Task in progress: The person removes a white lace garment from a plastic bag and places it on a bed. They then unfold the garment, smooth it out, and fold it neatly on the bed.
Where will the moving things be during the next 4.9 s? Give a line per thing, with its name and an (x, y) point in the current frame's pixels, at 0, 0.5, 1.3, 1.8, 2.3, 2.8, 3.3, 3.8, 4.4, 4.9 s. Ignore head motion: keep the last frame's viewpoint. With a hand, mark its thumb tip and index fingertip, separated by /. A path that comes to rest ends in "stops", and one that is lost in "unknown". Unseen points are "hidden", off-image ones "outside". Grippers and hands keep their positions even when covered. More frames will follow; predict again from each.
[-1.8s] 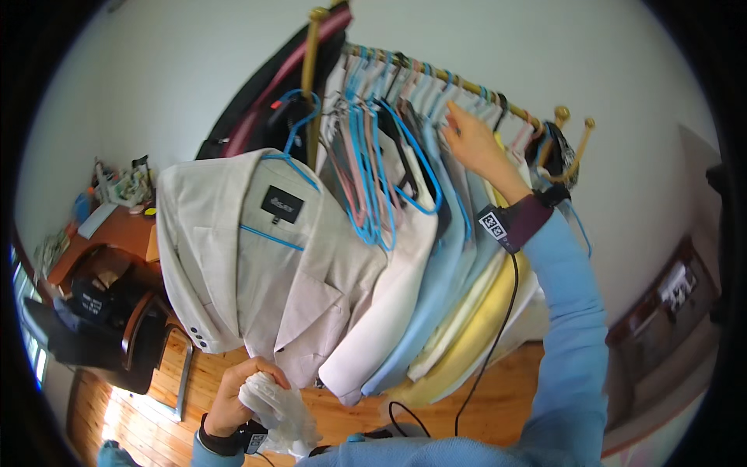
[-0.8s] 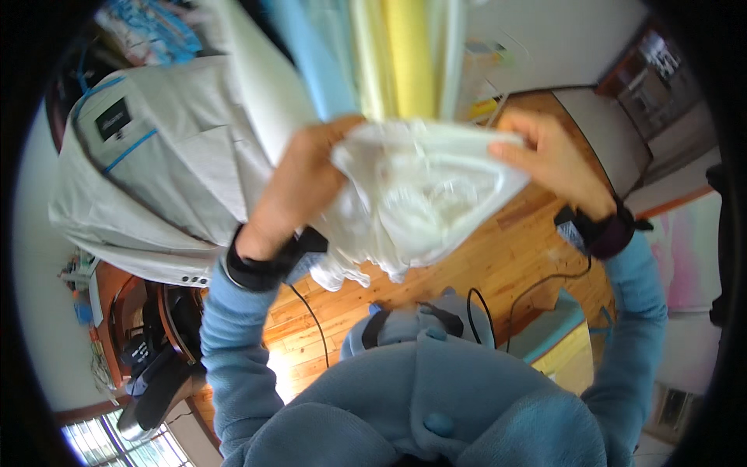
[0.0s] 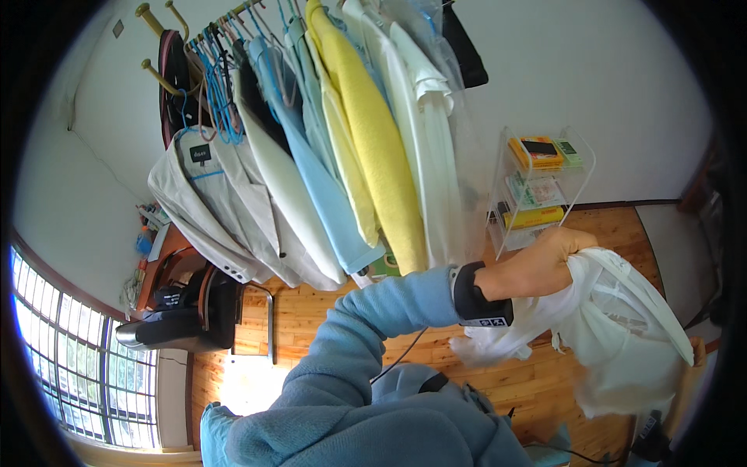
sheer white lace blouse: (549, 309) (589, 275) (582, 202) (632, 224) (675, 250) (704, 278) (711, 327) hidden hidden hidden
cream lace-trimmed slip dress: (624, 333) (650, 307) (653, 269) (675, 307) (698, 344) hidden (688, 346) hidden hidden outside
left hand: (588, 272)/(595, 269) (626, 236)/(624, 236) (609, 156)/(608, 158) (647, 172)/(651, 175) (696, 215)/(694, 214) unknown

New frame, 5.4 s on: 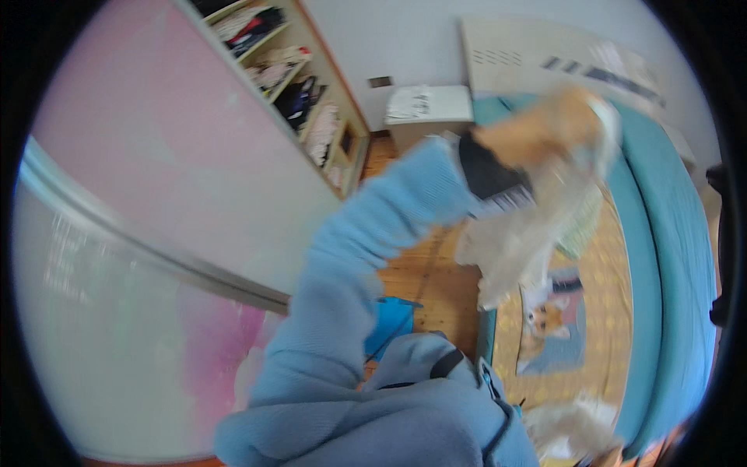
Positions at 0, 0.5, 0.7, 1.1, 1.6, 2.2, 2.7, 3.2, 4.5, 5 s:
sheer white lace blouse: (537, 216) (595, 201) (592, 173) (624, 174) (667, 224) (648, 253) (651, 247) (657, 281) (632, 296) (653, 265)
cream lace-trimmed slip dress: (566, 432) (564, 412) stops
left hand: (579, 135)/(588, 132) (638, 152)/(652, 149) (633, 86)/(643, 75) (607, 56)/(616, 63) (636, 92)/(640, 99) (651, 112)/(658, 135) (658, 106)/(671, 148) (650, 308)/(665, 315) (662, 232)/(660, 262) (672, 180)/(689, 214)
right hand: (633, 421)/(633, 421) (622, 289)/(627, 275) (616, 222)/(621, 220) (694, 308)/(695, 309) unknown

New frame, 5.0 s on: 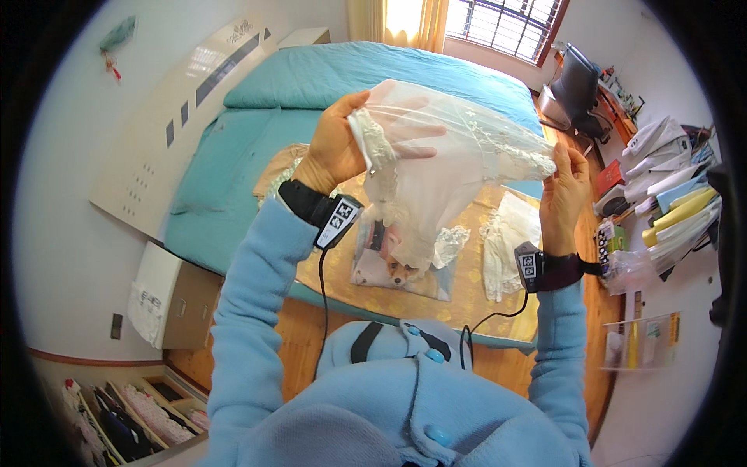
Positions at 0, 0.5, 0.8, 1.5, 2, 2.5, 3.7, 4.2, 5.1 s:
sheer white lace blouse: (432, 158) (374, 179) (376, 224) (408, 201) (376, 161) (387, 192) (456, 221) (460, 222) (437, 239)
left hand: (369, 89)/(410, 83) (329, 78)/(363, 89) (219, 117)/(230, 99) (179, 114)/(193, 105) (166, 130)/(181, 124) (363, 137)/(380, 146) (416, 223)/(416, 221) (438, 267)/(441, 259) (405, 222)/(398, 222)
right hand: (563, 149)/(565, 151) (476, 137)/(467, 135) (418, 198)/(383, 180) (490, 181)/(494, 188) (499, 128)/(495, 137) (394, 86)/(385, 114) (370, 207)/(364, 188) (407, 196)/(389, 189) (429, 245)/(411, 217)

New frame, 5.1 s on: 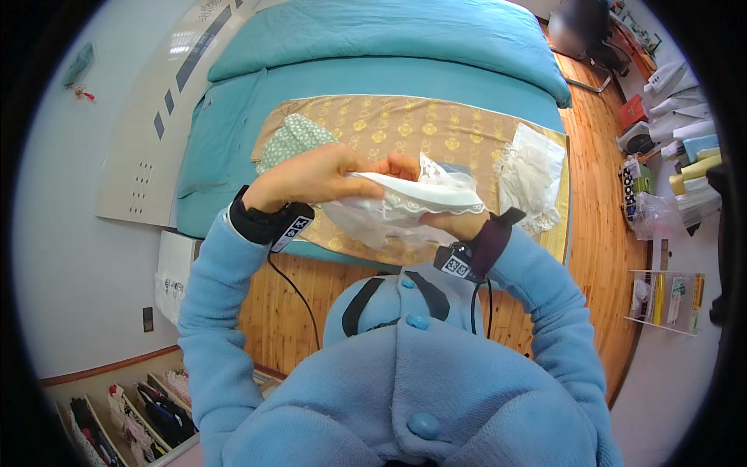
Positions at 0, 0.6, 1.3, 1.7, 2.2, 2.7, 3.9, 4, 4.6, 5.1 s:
sheer white lace blouse: (403, 204) (366, 161) (392, 120) (457, 102) (643, 219) (562, 201) (533, 186) (533, 186) (533, 186) (533, 201)
folded fox-print garment: (435, 202) (435, 202) (435, 202) (435, 202) (435, 202) (415, 203) (408, 138) (407, 129) (396, 110) (402, 113)
left hand: (378, 178)/(374, 177) (301, 93)/(321, 112) (311, 25)/(340, 32) outside (359, 187)/(358, 189) (368, 225)/(355, 221) (364, 141)/(367, 136) (363, 129)/(367, 124) (351, 141)/(345, 136) (372, 170)/(371, 165)
right hand: (404, 206)/(382, 174) (470, 90)/(466, 85) outside (554, 66)/(553, 60) (717, 215)/(722, 208) (597, 165)/(600, 164) (473, 156)/(473, 148) (473, 145)/(473, 138) (459, 153)/(463, 155) (517, 185)/(521, 182)

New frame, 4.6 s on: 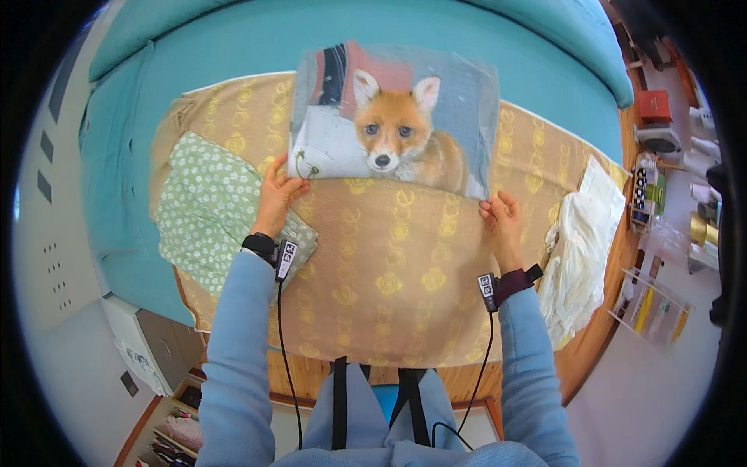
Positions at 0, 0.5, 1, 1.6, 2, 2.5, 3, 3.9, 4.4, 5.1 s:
sheer white lace blouse: (578, 269) (572, 267) (525, 306) (458, 326) (442, 324) (442, 324) (442, 324) (442, 324) (441, 318) (357, 378)
blue plastic stool: (385, 400) (385, 400) (385, 400) (385, 400) (385, 400) (396, 412) (427, 401) hidden hidden hidden
left hand: (300, 178)/(288, 156) (349, 248)/(345, 231) (504, 312)/(510, 307) (415, 398)/(416, 381) (376, 319)/(406, 297) (331, 314)/(339, 292) (352, 327)/(371, 315) (366, 332)/(387, 322) (376, 335)/(358, 319) (211, 455)/(197, 441)
right hand: (495, 198)/(497, 194) (565, 259)/(571, 256) (475, 390)/(481, 388) (539, 375)/(550, 364) (446, 398)/(447, 391) (402, 381)/(402, 374) (426, 382)/(425, 376) (460, 376)/(458, 372) (487, 371)/(490, 363) (487, 341)/(493, 331)

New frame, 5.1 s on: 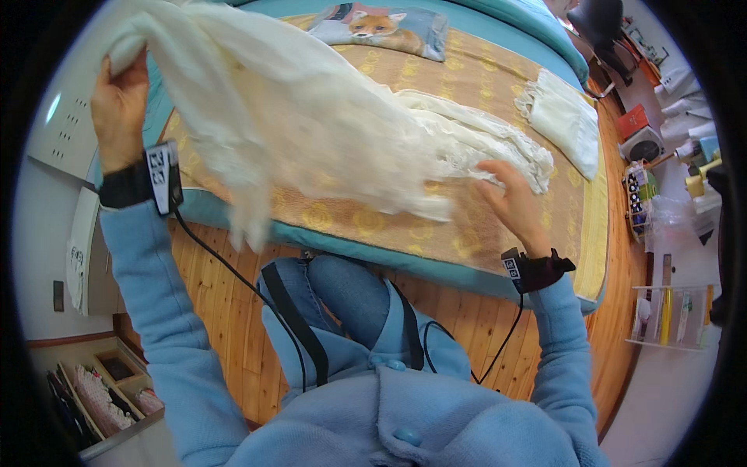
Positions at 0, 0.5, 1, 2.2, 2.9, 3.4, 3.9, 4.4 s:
sheer white lace blouse: (280, 117) (211, 94) stops
cream lace-trimmed slip dress: (473, 140) (411, 130) (430, 159) (385, 172) (416, 137) (425, 117) (409, 178) (400, 198)
left hand: (105, 60)/(123, 40) (337, 119)/(308, 86) (300, 160)/(308, 152) (257, 128)/(266, 106) (319, 31)/(333, 39) (307, 9)/(347, 7) (439, 233)/(450, 219) (464, 287)/(475, 274)
right hand: (477, 186)/(480, 165) (468, 160)/(467, 155) (588, 244)/(586, 243) (481, 125)/(483, 109) (552, 81)/(544, 89) (567, 67)/(560, 63) (441, 262)/(440, 261) (461, 212)/(458, 187)

